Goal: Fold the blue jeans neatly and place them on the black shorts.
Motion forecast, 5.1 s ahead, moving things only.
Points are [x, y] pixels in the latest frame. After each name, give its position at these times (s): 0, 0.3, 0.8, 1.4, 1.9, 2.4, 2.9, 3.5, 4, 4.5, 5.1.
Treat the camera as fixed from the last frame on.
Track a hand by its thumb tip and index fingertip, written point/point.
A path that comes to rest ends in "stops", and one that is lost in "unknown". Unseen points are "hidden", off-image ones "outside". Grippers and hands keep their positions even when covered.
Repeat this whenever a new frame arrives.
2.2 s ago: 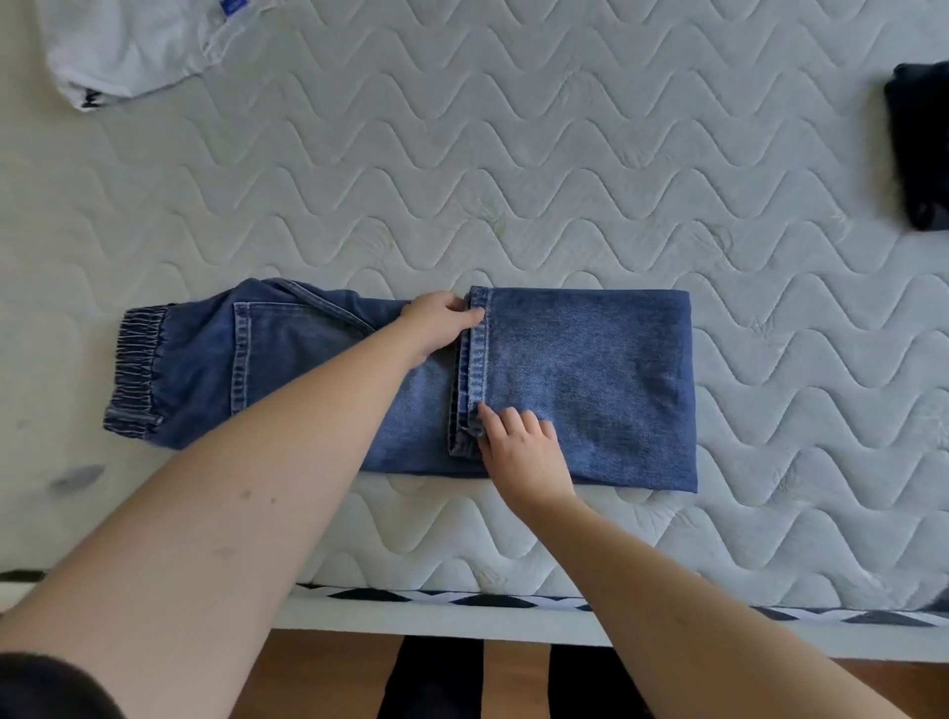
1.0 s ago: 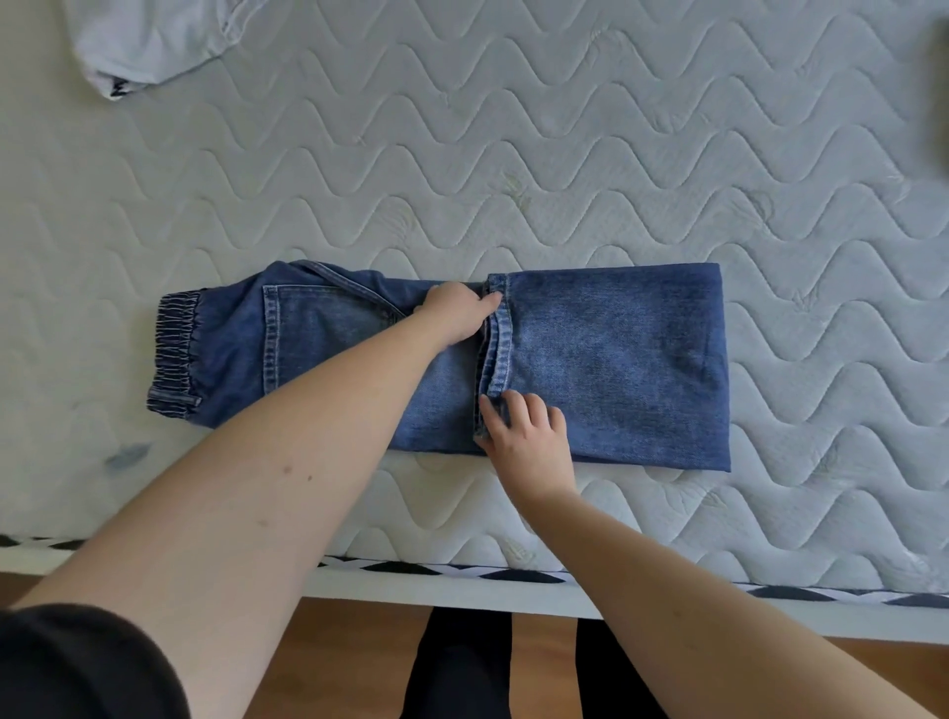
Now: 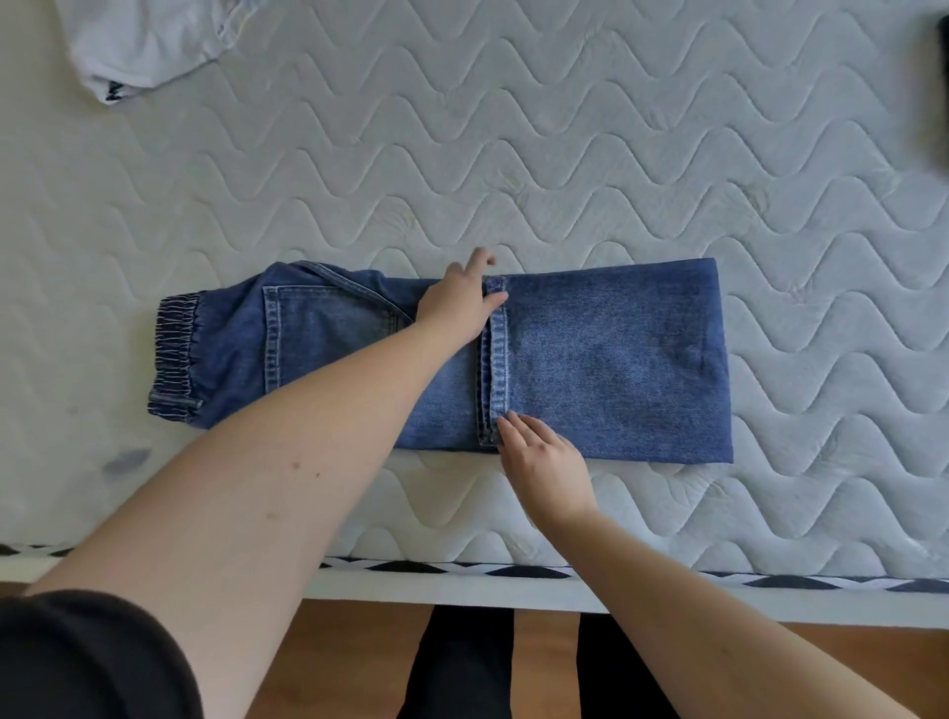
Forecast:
blue jeans: [452, 374] [452, 367] [461, 367] [455, 385] [444, 395] [309, 355] [304, 376] [316, 357] [301, 362] [292, 344] [384, 257]
left hand: [502, 290]/[484, 268] [498, 277]/[486, 273] [503, 275]/[475, 271] [470, 339]/[462, 293] [477, 328]/[467, 287] [331, 336]/[354, 328] [190, 334]/[235, 345] [216, 294]/[220, 301] [190, 312]/[189, 322] [165, 320]/[192, 297] [246, 313]/[241, 265]
right hand: [511, 462]/[505, 429] [508, 455]/[499, 423] [536, 423]/[541, 386] [684, 319]/[691, 311] [572, 296]/[552, 285] [341, 280]/[337, 279] [234, 310]/[247, 303] [402, 279]/[473, 248] [370, 292]/[406, 300] [384, 278]/[415, 278] [544, 278]/[514, 241]

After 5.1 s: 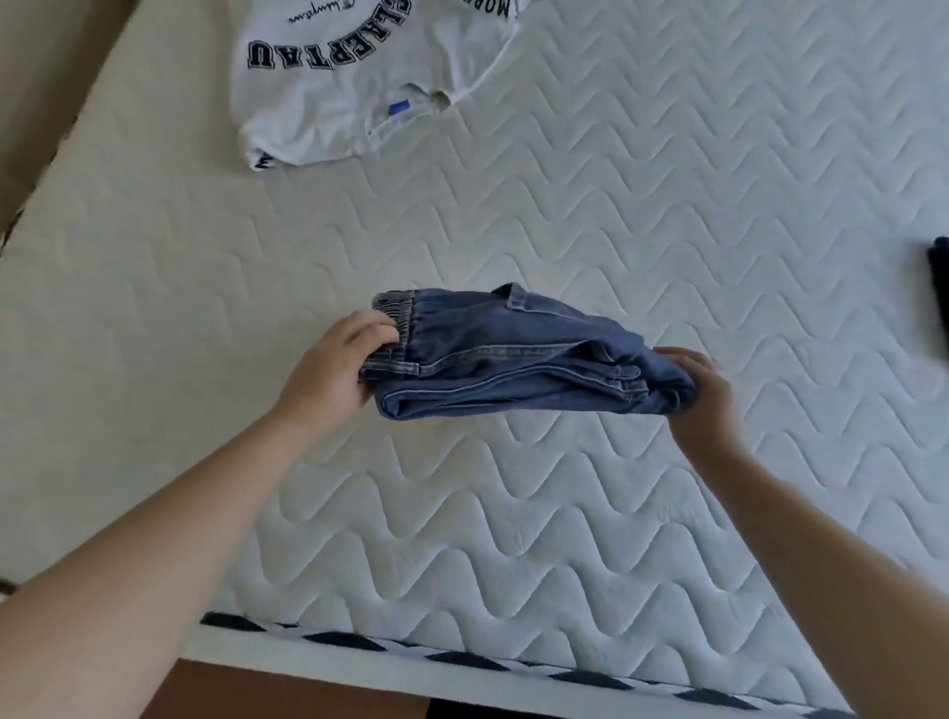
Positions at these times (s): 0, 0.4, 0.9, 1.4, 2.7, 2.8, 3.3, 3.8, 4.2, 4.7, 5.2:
blue jeans: [522, 356] [514, 424] [519, 417] [516, 412] [513, 412] [513, 411] [514, 408] [511, 411] [513, 414] [529, 415] [531, 416]
left hand: [379, 382]/[396, 340] [377, 500]/[405, 454] [515, 518]/[519, 449] [498, 474]/[520, 439] [488, 488]/[506, 441] [480, 475]/[498, 441] [487, 468]/[507, 437] [487, 516]/[493, 448] [406, 390]/[390, 402] [410, 378]/[409, 388] [460, 402]/[430, 403]
right hand: [651, 396]/[639, 364] [647, 495]/[645, 473] [562, 498]/[562, 493] [566, 502]/[564, 514] [581, 519]/[571, 518] [576, 516]/[570, 514] [560, 441]/[550, 457] [556, 482]/[559, 478] [619, 448]/[610, 475] [643, 471]/[633, 494] [617, 396]/[635, 398]

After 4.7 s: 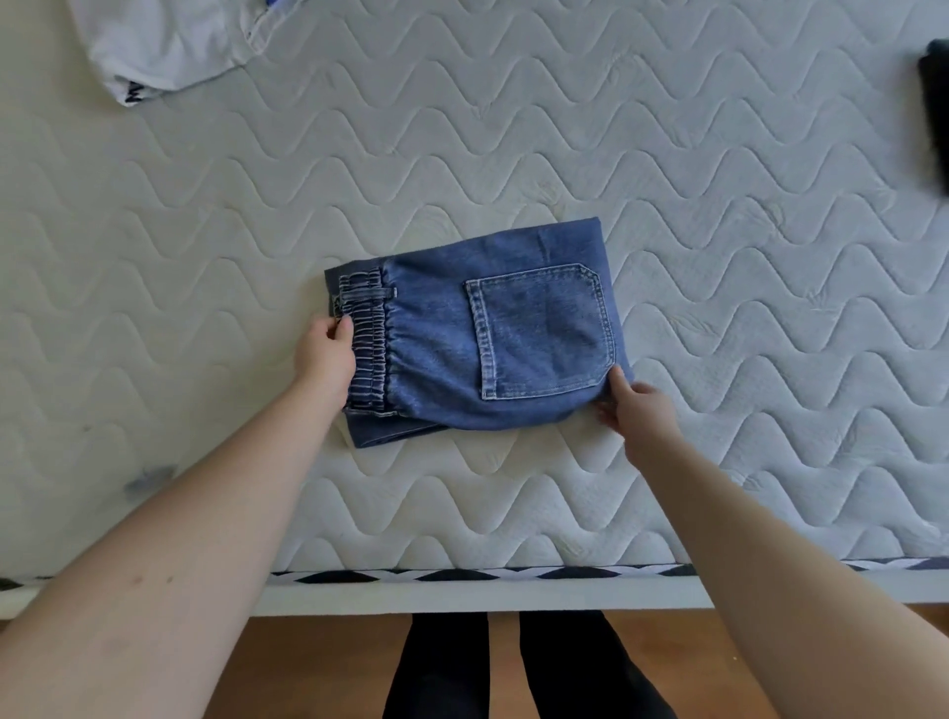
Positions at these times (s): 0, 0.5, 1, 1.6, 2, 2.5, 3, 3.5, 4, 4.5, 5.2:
blue jeans: [480, 331] [480, 336] [485, 347] [677, 370] [857, 424] outside outside outside outside outside outside
left hand: [346, 313]/[350, 325] [396, 328]/[376, 337] [380, 348]/[365, 315] [648, 428]/[607, 326] unknown
right hand: [608, 367]/[600, 392] [571, 294]/[595, 293] [609, 323]/[603, 301] outside unknown

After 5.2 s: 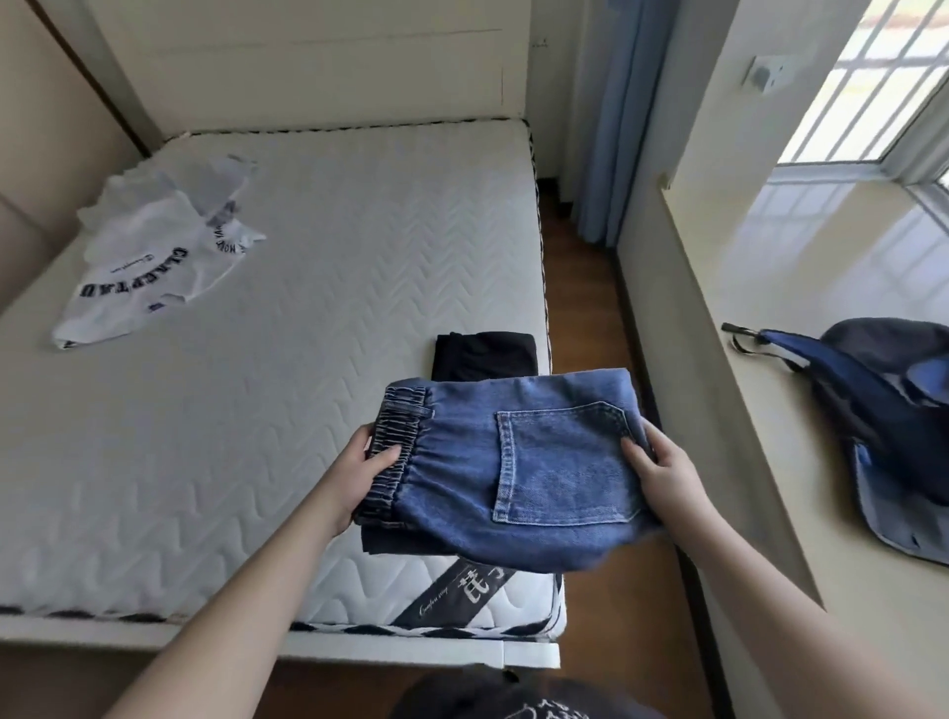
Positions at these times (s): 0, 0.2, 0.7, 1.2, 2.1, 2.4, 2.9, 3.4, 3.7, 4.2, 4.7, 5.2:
blue jeans: [507, 468] [492, 474] [482, 490] [481, 513] [476, 547] stops
black shorts: [485, 357] [485, 357] [485, 357] [485, 357] [485, 357] [489, 370] [485, 354] [487, 429] [494, 459] stops
left hand: [401, 446]/[397, 426] [402, 441]/[395, 422] [418, 441]/[409, 425] [415, 456]/[402, 451] [440, 374]/[426, 375] [457, 359]/[440, 370] [449, 355]/[443, 342] [448, 419]/[443, 402] [456, 456]/[429, 449] [458, 431]/[444, 431] [465, 431]/[450, 420] [449, 424]/[426, 409]
right hand: [622, 439]/[614, 416] [591, 436]/[584, 417] [559, 436]/[551, 425] [533, 446]/[538, 446] [526, 376]/[537, 374] [527, 368]/[541, 370] [526, 360]/[526, 350] [536, 441]/[541, 417] [544, 462]/[556, 449] [541, 435]/[547, 436] [532, 415]/[538, 419] [545, 417]/[559, 419]

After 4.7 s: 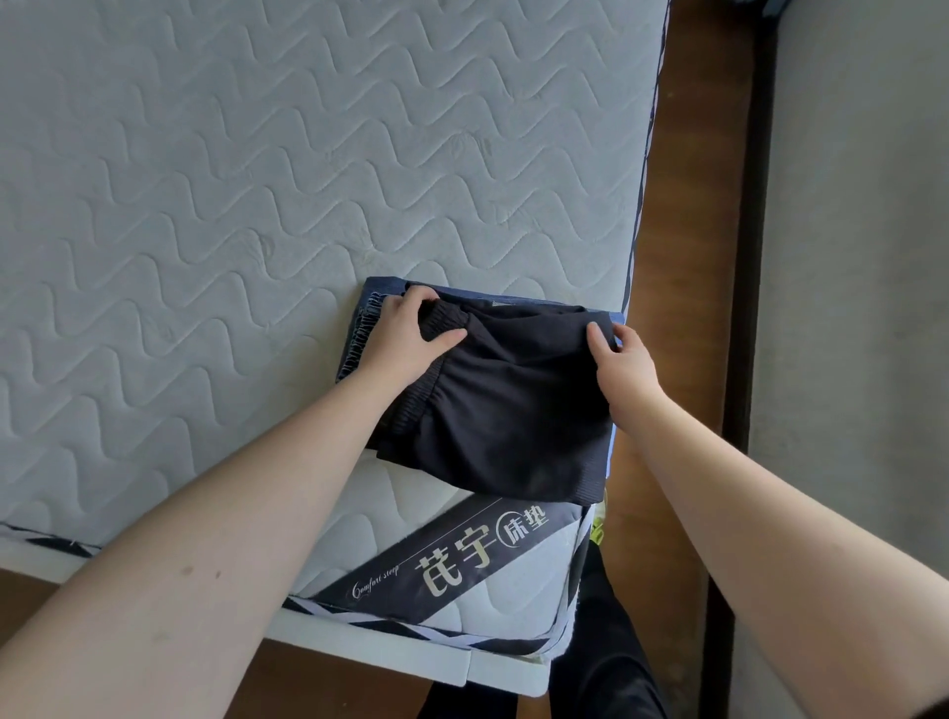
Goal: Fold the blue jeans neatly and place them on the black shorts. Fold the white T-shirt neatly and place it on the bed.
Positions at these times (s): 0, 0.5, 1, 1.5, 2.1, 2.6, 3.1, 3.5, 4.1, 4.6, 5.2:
blue jeans: [368, 316] [368, 316] [376, 306] [407, 161] [430, 146] [419, 166] [420, 186] stops
black shorts: [501, 397] [495, 392] [498, 390] [526, 269] [536, 205] [533, 209] [530, 194] stops
left hand: [462, 330]/[439, 303] [434, 311]/[399, 275] [404, 348]/[389, 338] [407, 235]/[403, 216] [427, 201]/[423, 202] [425, 229]/[393, 220] [385, 218]/[367, 182] outside/[17, 283] unknown
right hand: [592, 321]/[599, 324] [617, 328]/[637, 331] [564, 385]/[592, 375] [603, 260]/[621, 235] [595, 229]/[620, 225] [586, 235]/[621, 244] [591, 252]/[615, 220] [478, 334]/[539, 188] unknown

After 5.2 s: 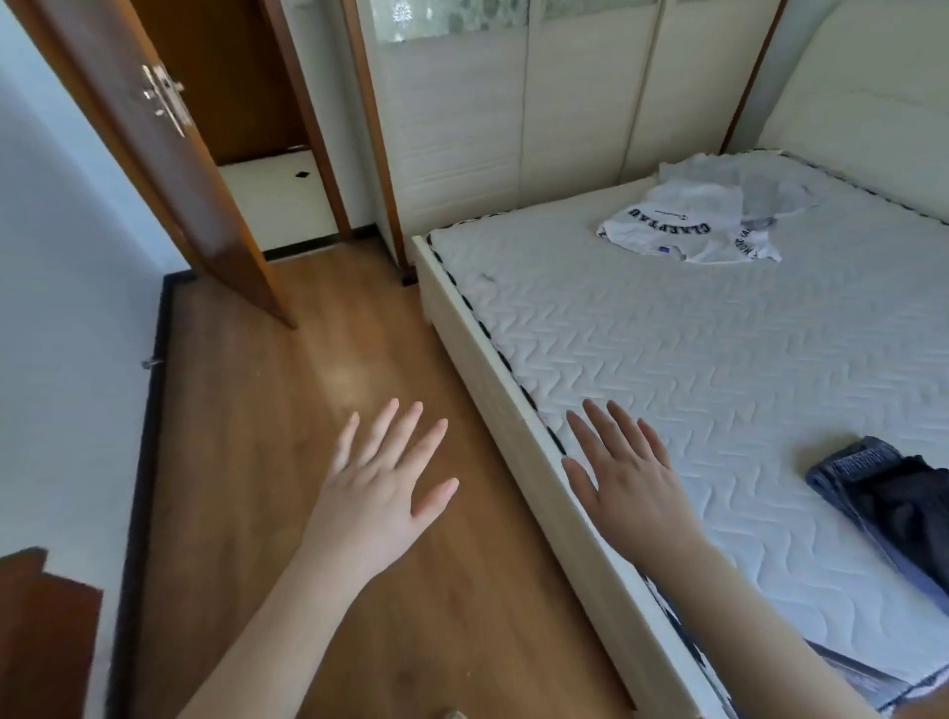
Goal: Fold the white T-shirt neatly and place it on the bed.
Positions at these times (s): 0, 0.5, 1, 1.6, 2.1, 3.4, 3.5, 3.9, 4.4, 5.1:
left hand: [451, 480]/[437, 429] [330, 416]/[318, 382] [319, 296]/[306, 281] [264, 225]/[259, 215] [289, 175]/[292, 170] [349, 105]/[360, 101] [362, 99]/[375, 96] [419, 86]/[437, 81] [482, 85]/[505, 86] [533, 102]/[553, 99]
right hand: [569, 455]/[576, 423] [419, 384]/[431, 365] [374, 280]/[380, 270] [314, 220]/[322, 216] [329, 179]/[341, 179] [370, 110]/[386, 114] [384, 108]/[400, 110] [436, 95]/[455, 97] [477, 90]/[496, 95] [532, 115]/[551, 112]

